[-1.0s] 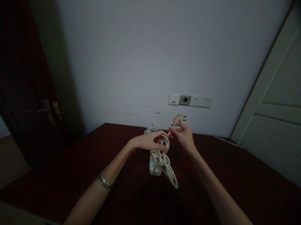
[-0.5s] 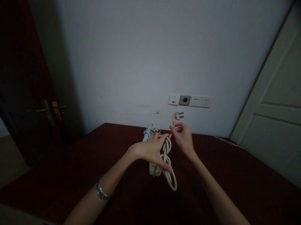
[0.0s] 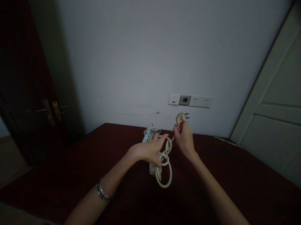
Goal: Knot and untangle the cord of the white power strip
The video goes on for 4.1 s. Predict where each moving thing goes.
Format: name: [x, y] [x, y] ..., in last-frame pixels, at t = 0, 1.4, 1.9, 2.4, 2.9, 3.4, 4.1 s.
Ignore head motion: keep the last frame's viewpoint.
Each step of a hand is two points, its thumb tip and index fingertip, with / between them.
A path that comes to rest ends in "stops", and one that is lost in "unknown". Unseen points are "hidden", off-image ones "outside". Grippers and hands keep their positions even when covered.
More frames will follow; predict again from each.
white power strip with thick cream cord: [155, 166] [156, 160] [160, 159] [159, 158] [160, 159] stops
left hand: [163, 169]/[167, 134] [163, 145]/[166, 145] [161, 141]/[162, 144] [158, 140]/[159, 141] [163, 146]/[164, 138] [167, 156]/[167, 142] [171, 147]/[168, 143]
right hand: [176, 126]/[178, 127] [178, 127]/[180, 135] [186, 128]/[189, 135] [202, 130]/[202, 135] [202, 122]/[199, 130] [222, 121]/[217, 129] [223, 117]/[218, 125]

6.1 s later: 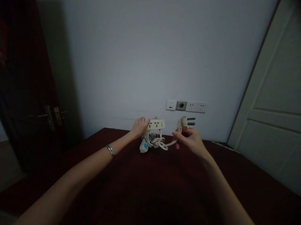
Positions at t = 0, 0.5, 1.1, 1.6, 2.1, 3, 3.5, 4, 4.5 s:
white power strip with thick cream cord: [155, 124] [188, 178] [164, 130] [162, 131] [161, 135] [165, 129] [165, 128] [166, 130] [165, 133]
left hand: [148, 130]/[150, 122] [173, 174]/[179, 163] [166, 135]/[158, 128] [161, 137]/[155, 126] [158, 139]/[158, 130] [161, 137]/[156, 135] [159, 137]/[155, 136] [162, 137]/[163, 138] [160, 133]/[158, 130]
right hand: [173, 132]/[175, 140] [216, 118]/[213, 125] [197, 124]/[195, 126] [164, 139]/[165, 141] [164, 139]/[162, 139] [168, 137]/[169, 128] [168, 137]/[170, 128] [172, 138]/[172, 129] [165, 139]/[169, 128]

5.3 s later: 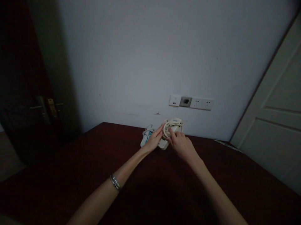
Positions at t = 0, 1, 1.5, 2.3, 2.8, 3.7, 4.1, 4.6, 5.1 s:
white power strip with thick cream cord: [170, 130] [167, 132] [168, 135] [165, 131] [163, 129] [163, 133] [165, 145] [164, 149] [164, 149]
left hand: [163, 132]/[166, 125] [158, 128]/[162, 124] [165, 136]/[163, 130] [161, 140]/[156, 130] [157, 138]/[151, 127] [158, 142]/[153, 132] [161, 150]/[159, 142] [160, 155]/[158, 147] [160, 155]/[161, 150]
right hand: [167, 139]/[169, 129] [169, 136]/[167, 127] [175, 135]/[173, 128] [173, 134]/[172, 126] [168, 138]/[168, 131] [174, 138]/[174, 133] [173, 138]/[173, 138] [171, 143]/[169, 143] unknown

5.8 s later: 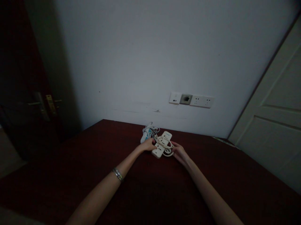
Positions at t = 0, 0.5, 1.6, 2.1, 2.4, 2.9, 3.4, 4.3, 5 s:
white power strip with thick cream cord: [162, 144] [164, 144] [164, 144] [164, 144] [164, 144] [165, 144] [165, 143] [167, 128] [161, 141]
left hand: [156, 149]/[156, 144] [133, 132]/[133, 131] [128, 138]/[126, 136] [127, 136]/[127, 134] [143, 130]/[144, 126] [164, 145]/[162, 148] [161, 144]/[164, 150] [158, 135]/[162, 135] [150, 139]/[153, 142]
right hand: [172, 151]/[170, 143] [183, 149]/[181, 146] [182, 152]/[181, 148] [182, 152]/[181, 148] [183, 151]/[180, 148] [181, 153]/[175, 153] [172, 155]/[169, 150] [175, 138]/[176, 133] [187, 120]/[186, 119]

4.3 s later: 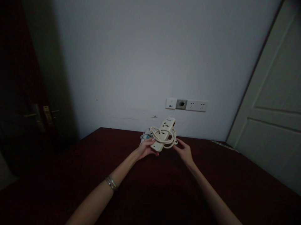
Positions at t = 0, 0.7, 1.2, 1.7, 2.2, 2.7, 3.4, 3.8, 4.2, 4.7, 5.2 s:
white power strip with thick cream cord: [164, 134] [158, 147] [147, 131] [142, 146] [151, 164] [148, 171] [147, 169] [147, 171] [147, 171] [147, 169] [150, 172]
left hand: [155, 142]/[159, 141] [146, 146]/[150, 149] [136, 133]/[140, 134] [128, 146]/[135, 149] [136, 161]/[143, 162] [134, 164]/[141, 164] [136, 163]/[142, 163] [142, 162]/[141, 163] [165, 141]/[167, 138] [170, 141]/[169, 147] [178, 143]/[172, 144]
right hand: [172, 144]/[173, 139] [182, 126]/[181, 124] [209, 126]/[208, 124] [238, 125]/[242, 125] [253, 118]/[252, 118] [234, 119]/[233, 117] [205, 118]/[204, 118] [198, 119]/[197, 119] [187, 121]/[187, 122] [184, 123]/[185, 124] [185, 123]/[185, 124]

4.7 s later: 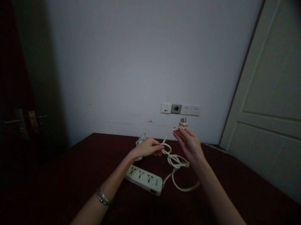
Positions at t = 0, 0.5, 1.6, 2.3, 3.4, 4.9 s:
left hand: [166, 148]/[165, 153] [173, 150]/[168, 150] [168, 145]/[164, 139] [174, 151]/[173, 154] [165, 148]/[168, 152] [153, 141]/[155, 145]
right hand: [179, 128]/[180, 129] [180, 128]/[181, 130] [182, 128]/[183, 127] [180, 128]/[181, 129] [176, 128]/[178, 130] [157, 141]/[156, 142]

